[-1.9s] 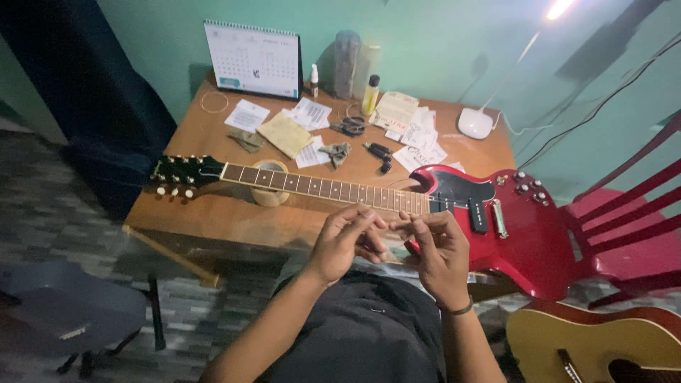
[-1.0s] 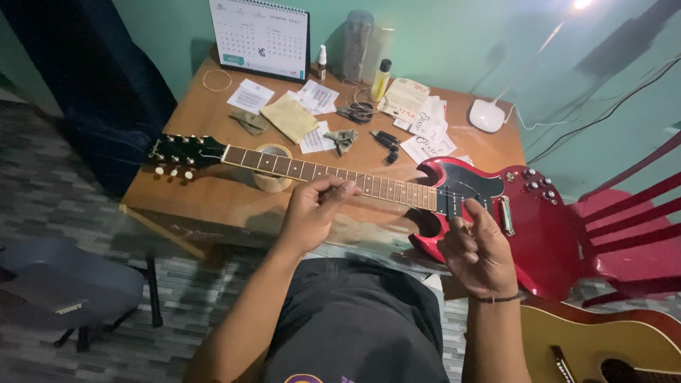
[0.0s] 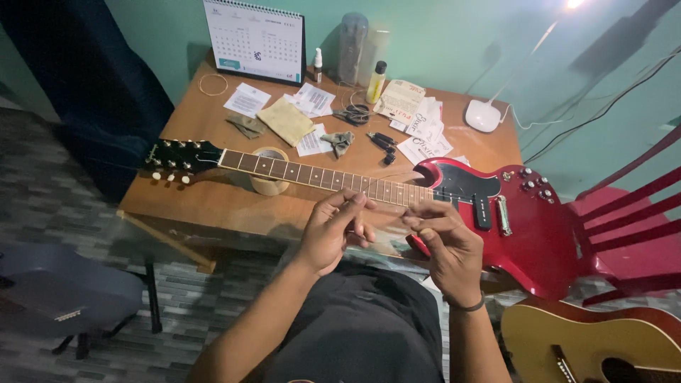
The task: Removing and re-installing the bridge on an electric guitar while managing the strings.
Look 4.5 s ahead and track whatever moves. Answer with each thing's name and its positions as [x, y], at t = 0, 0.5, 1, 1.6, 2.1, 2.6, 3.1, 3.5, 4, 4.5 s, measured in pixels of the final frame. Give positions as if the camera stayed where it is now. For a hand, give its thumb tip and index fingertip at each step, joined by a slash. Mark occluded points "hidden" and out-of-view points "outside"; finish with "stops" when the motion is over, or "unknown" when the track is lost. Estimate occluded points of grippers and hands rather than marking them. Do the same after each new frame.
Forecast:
thin steel guitar string: [389, 209] [397, 209] [390, 203] [394, 209] [380, 205] [415, 203] [389, 211] [401, 199] [386, 209] [390, 202]
left hand: [363, 196]/[373, 205] [363, 196]/[372, 204] [350, 180]/[348, 187] [379, 201]/[386, 208] [323, 167]/[334, 173] [329, 196]/[333, 210] [364, 190]/[373, 202] [348, 179]/[354, 189] [364, 191]/[374, 201] [349, 183]/[356, 194]
right hand: [420, 226]/[414, 229] [421, 236]/[426, 207] [450, 227]/[434, 220] [423, 214]/[408, 203] [429, 235]/[423, 239] [522, 212]/[512, 209] [408, 218]/[413, 221] [453, 213]/[455, 221] [396, 219]/[403, 211] [421, 218]/[416, 227]

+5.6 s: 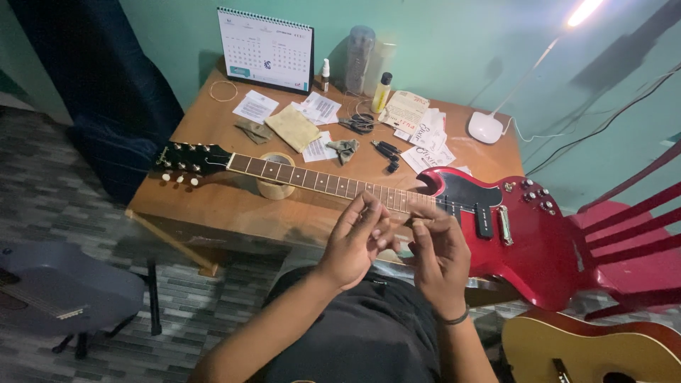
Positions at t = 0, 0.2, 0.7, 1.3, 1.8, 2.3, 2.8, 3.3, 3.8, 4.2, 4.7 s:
thin steel guitar string: [399, 216] [403, 216] [418, 207] [441, 206] [480, 217] [452, 224] [471, 248] [526, 255] [569, 260] [628, 280] [550, 287]
left hand: [377, 202]/[387, 214] [380, 206]/[388, 217] [344, 187]/[351, 199] [333, 193]/[343, 202] [208, 176]/[306, 154] [269, 202]/[272, 203] [311, 249]/[324, 264] [347, 276]/[354, 277] [274, 247]/[270, 266] [316, 251]/[306, 269] [483, 286]/[483, 267]
right hand: [417, 224]/[414, 228] [426, 227]/[420, 228] [478, 234]/[472, 248] [556, 224]/[550, 227] [532, 223]/[523, 224] [549, 226]/[540, 230] [487, 235]/[480, 229] [567, 251]/[584, 245] [619, 262]/[610, 259] outside/[679, 292] [592, 310]/[587, 310]

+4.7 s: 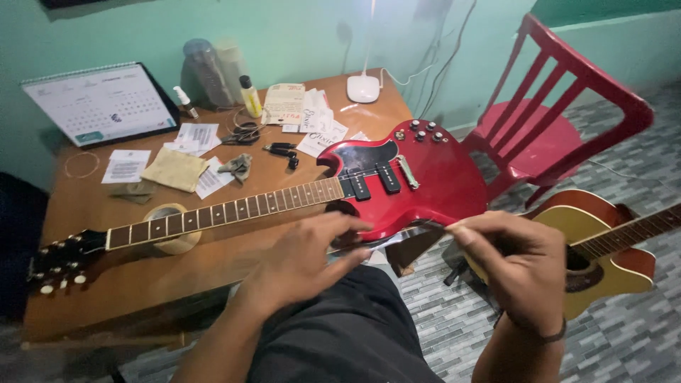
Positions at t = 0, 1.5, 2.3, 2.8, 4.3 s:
thin steel guitar string: [420, 224] [393, 182] [389, 173] [399, 168] [414, 170]
left hand: [368, 251]/[370, 231] [389, 179]/[387, 184] [383, 170]/[383, 172] [386, 170]/[387, 167] [394, 167]/[395, 172]
right hand: [457, 229]/[454, 231] [395, 184]/[393, 182] [390, 175]/[389, 174] [408, 176]/[408, 171] [424, 171]/[422, 170]

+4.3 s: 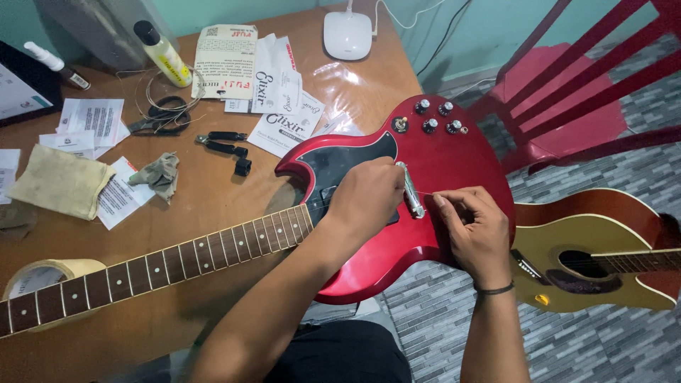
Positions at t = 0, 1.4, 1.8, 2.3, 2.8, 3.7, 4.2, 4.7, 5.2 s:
thin steel guitar string: [422, 193] [416, 194] [410, 198] [408, 202] [410, 204] [415, 200] stops
left hand: [392, 185]/[394, 193] [406, 204]/[400, 205] [402, 203]/[398, 203] [399, 204]/[396, 203] [403, 201]/[398, 197] [405, 200]/[403, 197] [405, 203]/[401, 197] [394, 187]/[402, 192] [397, 188]/[406, 193]
right hand: [438, 197]/[435, 194] [418, 196]/[420, 188] [410, 203]/[412, 204] [411, 208]/[413, 206] [413, 209]/[412, 206] [418, 205]/[419, 202] [421, 203]/[421, 201] stops

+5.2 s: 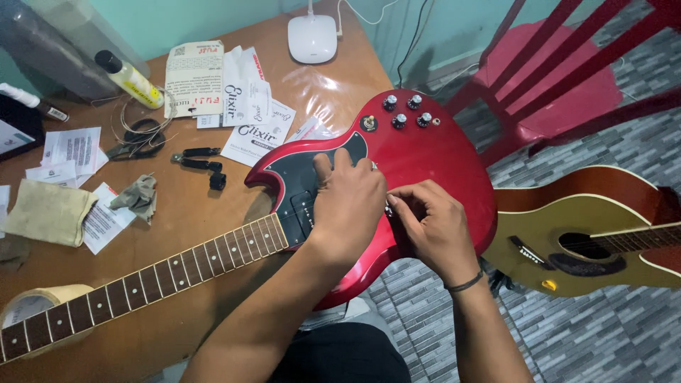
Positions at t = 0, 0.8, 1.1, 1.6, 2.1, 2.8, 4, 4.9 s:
thin steel guitar string: [387, 195] [394, 189] [386, 179] [379, 185] [366, 175] hidden [392, 177] [408, 163]
left hand: [366, 187]/[376, 191] [364, 200]/[364, 206] [371, 195]/[367, 199] [368, 193]/[370, 194] [376, 191]/[367, 188] [361, 191]/[354, 192] [375, 186]/[367, 187] [287, 213]/[293, 244]
right hand: [392, 200]/[389, 195] [400, 190]/[400, 189] [391, 181]/[385, 180] [381, 191]/[388, 194] [382, 173]/[388, 182] [366, 166]/[370, 174] [403, 178]/[402, 178] [544, 116]/[544, 119]

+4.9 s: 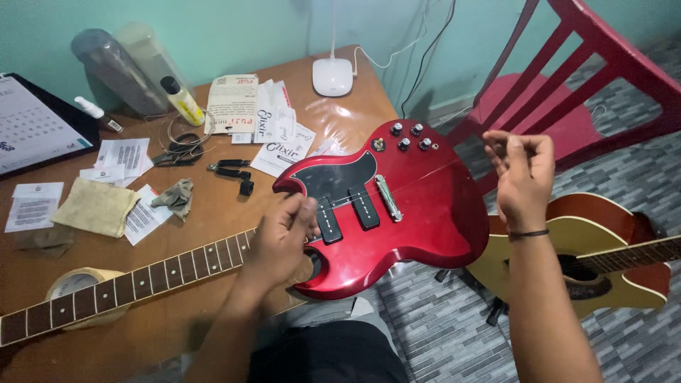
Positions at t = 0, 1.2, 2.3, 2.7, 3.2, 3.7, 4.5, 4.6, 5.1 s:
thin steel guitar string: [410, 170] [427, 223] [421, 184] [406, 174] [375, 185] [348, 240] [331, 279] [330, 276] [327, 225]
left hand: [314, 201]/[315, 230] [348, 219]/[349, 204] [399, 187]/[400, 190] [384, 181]/[385, 177] [349, 180]/[346, 177] [282, 286]/[288, 272] [304, 304]/[306, 294] [306, 293]/[307, 288] [274, 263]/[276, 262]

